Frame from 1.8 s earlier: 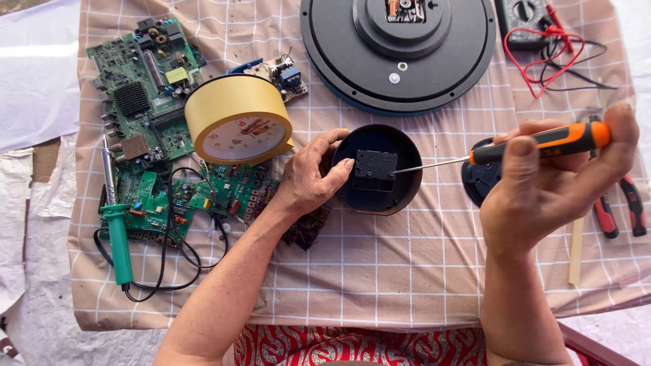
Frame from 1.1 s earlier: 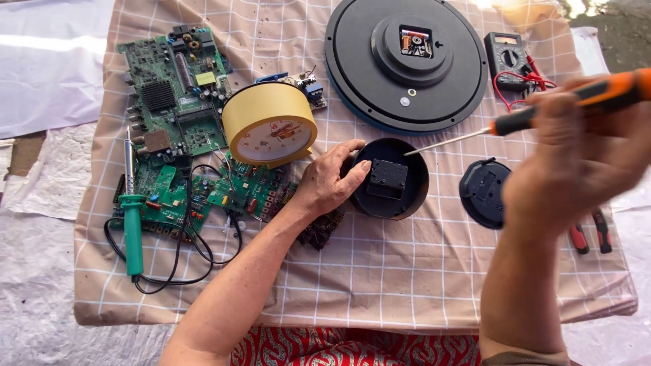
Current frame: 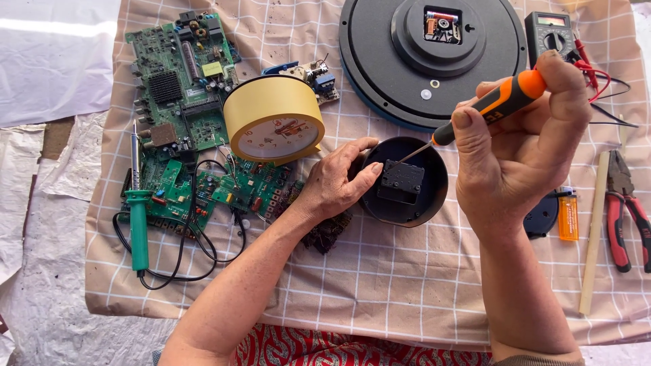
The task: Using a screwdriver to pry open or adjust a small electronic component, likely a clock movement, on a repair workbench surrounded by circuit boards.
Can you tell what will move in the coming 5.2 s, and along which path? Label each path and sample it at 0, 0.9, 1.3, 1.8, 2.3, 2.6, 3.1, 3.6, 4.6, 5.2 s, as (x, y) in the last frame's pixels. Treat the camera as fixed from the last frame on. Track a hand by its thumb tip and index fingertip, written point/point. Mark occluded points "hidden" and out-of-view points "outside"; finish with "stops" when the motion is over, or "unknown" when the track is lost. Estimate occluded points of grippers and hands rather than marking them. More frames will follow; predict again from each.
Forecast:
orange and black screwdriver: (474, 115) (468, 120) (462, 120) (461, 122) (464, 124) (463, 125) (462, 126) (455, 122) (475, 127) (467, 130)
right hand: (464, 108)/(550, 65) (471, 116)/(532, 84) (464, 119)/(519, 86) (470, 117)/(523, 89) (485, 107)/(532, 82) (492, 115)/(528, 86) (498, 112)/(521, 91) (472, 117)/(518, 82) (504, 101)/(552, 92) (514, 117)/(525, 94)

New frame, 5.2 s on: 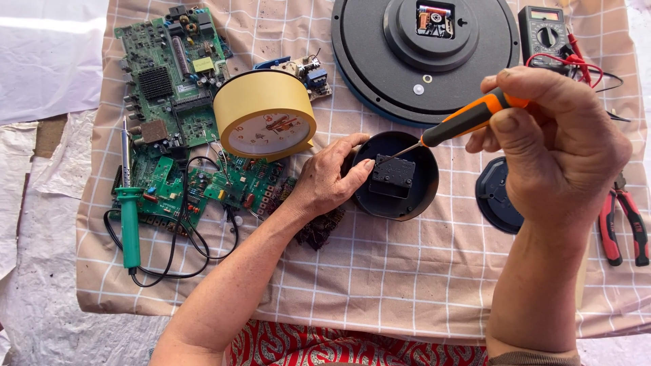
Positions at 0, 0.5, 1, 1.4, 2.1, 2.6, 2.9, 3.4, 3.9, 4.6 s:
right hand: (503, 110)/(514, 87) (483, 122)/(494, 93) (470, 117)/(532, 91) (496, 116)/(498, 75) (502, 110)/(503, 86) (476, 121)/(535, 95) (488, 130)/(494, 93) (454, 131)/(499, 97) (464, 121)/(526, 104) (468, 116)/(524, 88)

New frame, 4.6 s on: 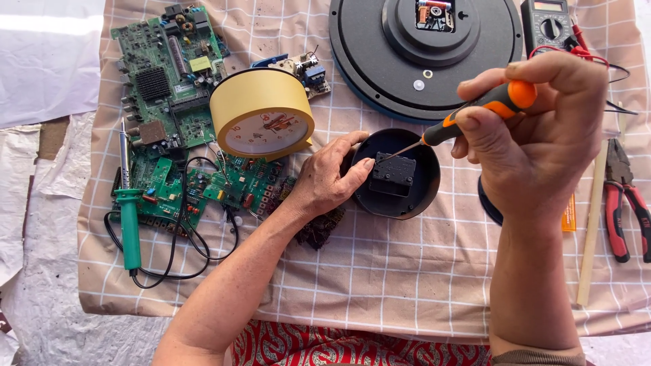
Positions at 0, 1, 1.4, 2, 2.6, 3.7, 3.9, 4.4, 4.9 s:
right hand: (467, 112)/(525, 82) (484, 109)/(499, 66) (466, 116)/(492, 70) (456, 116)/(493, 70) (459, 114)/(489, 73) (466, 106)/(537, 82) (466, 117)/(492, 76) (463, 107)/(526, 77) (474, 101)/(540, 81)

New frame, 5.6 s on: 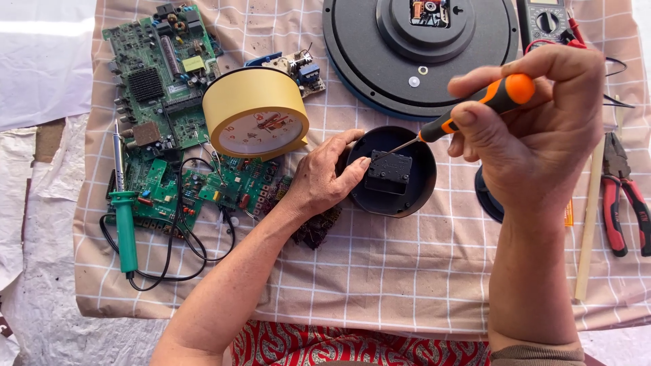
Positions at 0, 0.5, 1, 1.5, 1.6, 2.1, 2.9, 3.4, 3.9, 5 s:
orange and black screwdriver: (453, 120) (451, 115) (445, 113) (439, 122) (437, 120) (439, 123) (447, 124) (448, 123) (444, 125) (451, 121)
right hand: (459, 106)/(524, 81) (459, 114)/(511, 69) (473, 113)/(490, 58) (455, 129)/(473, 79) (475, 126)/(474, 72) (456, 129)/(472, 82) (458, 124)/(503, 83) (481, 134)/(483, 78) (450, 128)/(475, 87) (459, 107)/(518, 68)

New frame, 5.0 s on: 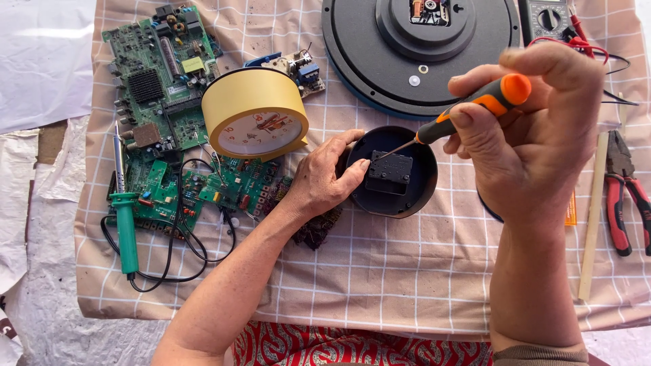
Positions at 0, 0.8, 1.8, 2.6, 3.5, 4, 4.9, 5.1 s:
left hand: (364, 165)/(364, 135) (365, 164)/(364, 134) (365, 163)/(364, 134) (365, 164)/(364, 134) (365, 164)/(364, 134) (365, 163)/(364, 134) (371, 177)/(365, 132) (370, 178)/(364, 132)
right hand: (460, 105)/(520, 66) (473, 113)/(481, 73) (474, 117)/(508, 75) (463, 121)/(514, 86) (466, 111)/(488, 86) (456, 123)/(516, 98) (439, 136)/(487, 96) (424, 135)/(490, 50)

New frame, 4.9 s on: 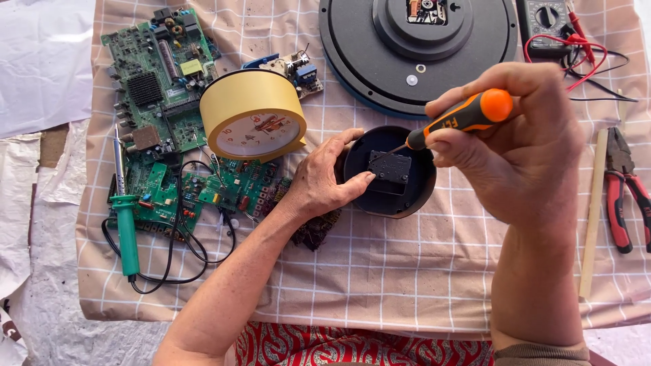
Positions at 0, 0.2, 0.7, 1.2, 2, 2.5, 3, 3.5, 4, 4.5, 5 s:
orange and black screwdriver: (445, 126) (439, 122) (434, 124) (429, 124) (431, 129) (424, 132) (436, 130) (437, 141) (423, 137) (428, 132) (435, 132)
right hand: (434, 136)/(481, 96) (420, 135)/(483, 49) (450, 135)/(468, 75) (457, 136)/(465, 79) (443, 145)/(467, 90) (438, 150)/(450, 97) (426, 139)/(462, 90) (427, 153)/(483, 112) (438, 153)/(455, 100) (431, 146)/(450, 95) (425, 141)/(460, 89)

